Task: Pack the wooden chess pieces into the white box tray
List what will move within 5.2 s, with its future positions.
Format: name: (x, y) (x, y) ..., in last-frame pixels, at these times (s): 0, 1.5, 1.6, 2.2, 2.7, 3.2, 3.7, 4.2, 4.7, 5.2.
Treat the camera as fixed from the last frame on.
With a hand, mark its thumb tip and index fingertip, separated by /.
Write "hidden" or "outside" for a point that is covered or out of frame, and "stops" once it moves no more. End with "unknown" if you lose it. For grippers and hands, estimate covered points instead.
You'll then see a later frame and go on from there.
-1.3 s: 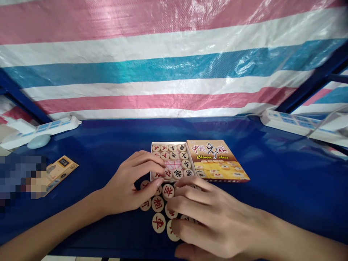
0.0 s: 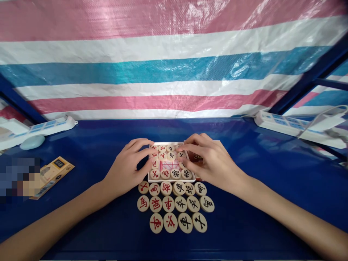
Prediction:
wooden chess piece with red 兵: (162, 155) (165, 158) (165, 157) (166, 172) (164, 171) (166, 172) (163, 178) (166, 181) stops
wooden chess piece with black 卒: (172, 155) (176, 161) (176, 160) (176, 171) (174, 169) (177, 167) (176, 175) (183, 180) (181, 180) (180, 181)
left hand: (153, 158)/(160, 154) (159, 169)/(172, 165) (158, 171)/(172, 166) (156, 173)/(164, 168) (162, 174)/(167, 168) (162, 177)/(166, 167) (159, 180)/(164, 170) (161, 184)/(167, 174) (164, 188)/(170, 175) (166, 189)/(168, 176)
right hand: (184, 158)/(178, 152) (178, 165)/(173, 160) (179, 164)/(174, 158) (180, 177)/(176, 170) (177, 179)/(173, 167) (180, 175)/(175, 163) (181, 186)/(177, 170) (186, 191)/(182, 172) (185, 189)/(179, 173) (185, 190)/(179, 177)

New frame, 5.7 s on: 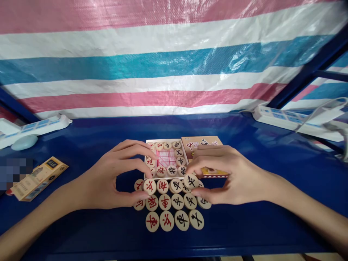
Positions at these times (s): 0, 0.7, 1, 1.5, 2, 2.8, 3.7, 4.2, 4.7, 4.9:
wooden chess piece with red 兵: (159, 146) (159, 146) (159, 146) (159, 152) (159, 158) (160, 160) stops
wooden chess piece with black 卒: (168, 145) (168, 145) (168, 145) (168, 145) (171, 158) (171, 158) (170, 160) (171, 160) (171, 159) (172, 156)
left hand: (147, 187)/(150, 180) (147, 191)/(146, 185) (147, 182)/(150, 175) (152, 160)/(164, 147) (154, 157)/(159, 155) (156, 161)/(158, 158) (157, 161)/(160, 158) (158, 161)/(161, 157) (155, 156)/(160, 154) (157, 158)/(161, 160)
right hand: (196, 192)/(192, 180) (194, 193)/(193, 187) (194, 184)/(194, 179) (183, 162)/(172, 152) (180, 162)/(173, 158) (176, 161)/(169, 155) (178, 163)/(169, 156) (178, 162)/(169, 156) (178, 162)/(169, 156) (179, 160)/(171, 152)

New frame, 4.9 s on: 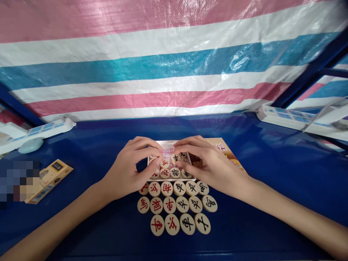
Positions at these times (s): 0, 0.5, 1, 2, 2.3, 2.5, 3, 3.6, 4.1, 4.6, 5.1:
wooden chess piece with red 兵: (164, 163) (165, 158) (165, 158) (166, 167) (166, 167) (166, 167) (166, 165) (168, 168) (167, 171) (167, 173) (165, 173)
wooden chess piece with black 卒: (176, 157) (179, 156) (181, 155) (180, 165) (179, 165) (178, 166) (176, 163) (179, 165) (179, 169) (179, 170) (177, 172)
left hand: (160, 160)/(165, 162) (162, 168)/(170, 168) (159, 165)/(172, 157) (158, 172)/(169, 177) (163, 169)/(167, 161) (164, 169)/(168, 163) (165, 168)/(168, 163) (164, 172)/(167, 163) (162, 175)/(167, 166) (163, 177)/(166, 167) (162, 178)/(165, 167)
right hand: (182, 162)/(174, 154) (186, 160)/(178, 153) (188, 160)/(179, 153) (184, 170)/(180, 163) (182, 171)/(178, 164) (182, 171)/(177, 165) (181, 168)/(175, 160) (185, 175)/(178, 161) (184, 180)/(178, 165) (186, 178)/(177, 164) (185, 183)/(177, 168)

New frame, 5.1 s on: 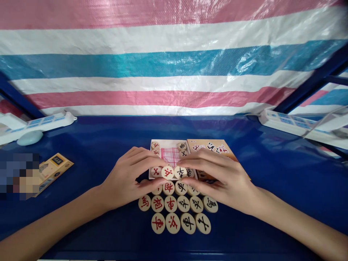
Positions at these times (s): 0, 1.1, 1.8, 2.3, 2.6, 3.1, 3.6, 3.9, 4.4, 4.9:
wooden chess piece with red 兵: (167, 173) (159, 175) (141, 186) (145, 185) stops
wooden chess piece with black 卒: (181, 172) (187, 174) (208, 188) (205, 188) stops
wooden chess piece with red 兵: (156, 145) (156, 145) (156, 145) (156, 145) (156, 145) (156, 145) (165, 152) (165, 152) (164, 152) (165, 157)
wooden chess piece with black 砲: (182, 146) (182, 146) (182, 146) (182, 146) (182, 146) (182, 146) (176, 151) (176, 151) (175, 151) (179, 153)
left hand: (165, 177)/(168, 166) (155, 177)/(159, 168) (136, 191)/(139, 183) (137, 190)/(137, 188) (135, 164)/(137, 169) (155, 150)/(158, 146) (158, 158)/(167, 153) (160, 160)/(168, 157) (159, 165)/(170, 162) (160, 166)/(172, 167)
right hand: (188, 183)/(181, 168) (194, 181)/(189, 167) (217, 197)/(210, 185) (216, 196)/(208, 183) (219, 176)/(210, 168) (188, 158)/(180, 146) (187, 163)/(177, 151) (187, 163)/(175, 160) (185, 165)/(174, 160) (189, 165)/(182, 167)

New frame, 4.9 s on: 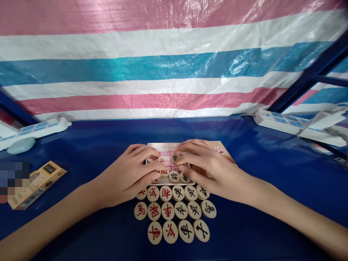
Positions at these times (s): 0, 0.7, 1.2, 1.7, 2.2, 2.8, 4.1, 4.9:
wooden chess piece with red 兵: (161, 162) (165, 172) (163, 167) (161, 166) (161, 173) (164, 181) (165, 185) (165, 214)
wooden chess piece with black 砲: (175, 157) (175, 168) (174, 166) (175, 170) (177, 170) (178, 178) (180, 183) (184, 212)
left hand: (156, 172)/(168, 172) (163, 175)/(167, 168) (163, 172)/(167, 165) (161, 170)/(163, 164) (160, 177)/(164, 166) (163, 189)/(164, 174) (164, 193)/(165, 178) (167, 227)/(162, 205)
right hand: (185, 170)/(178, 171) (179, 177)/(174, 169) (180, 171)/(173, 168) (179, 180)/(177, 175) (184, 180)/(175, 165) (182, 191)/(174, 174) (184, 195)/(176, 178) (186, 222)/(182, 205)

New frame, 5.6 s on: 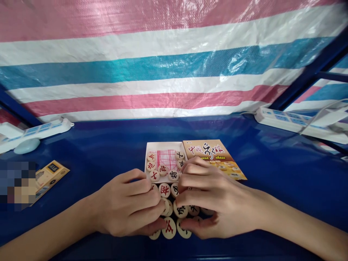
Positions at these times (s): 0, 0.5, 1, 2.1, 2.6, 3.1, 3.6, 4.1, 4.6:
left hand: (162, 219)/(164, 205) (155, 215)/(160, 203) (158, 213)/(165, 204) (150, 167)/(158, 164) (149, 166)/(157, 165) (150, 169)/(160, 163) (150, 170)/(159, 166) (150, 170)/(162, 164) (143, 155)/(153, 152)
right hand: (187, 214)/(183, 211) (185, 217)/(184, 211) (184, 217)/(186, 212) (184, 169)/(175, 161) (184, 168)/(175, 164) (184, 169)/(175, 163) (184, 170)/(174, 164) (184, 171)/(175, 165) (191, 161)/(178, 153)

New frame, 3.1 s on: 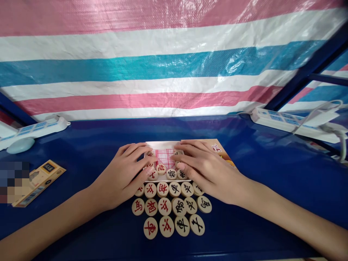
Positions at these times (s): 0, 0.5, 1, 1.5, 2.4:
left hand: (148, 168)/(159, 162) (149, 169)/(158, 165) (149, 169)/(161, 163) (142, 155)/(151, 151) (140, 157)/(146, 152)
right hand: (182, 168)/(174, 162) (182, 170)/(173, 163) (182, 170)/(173, 164) (189, 160)/(177, 153) (188, 162)/(177, 150)

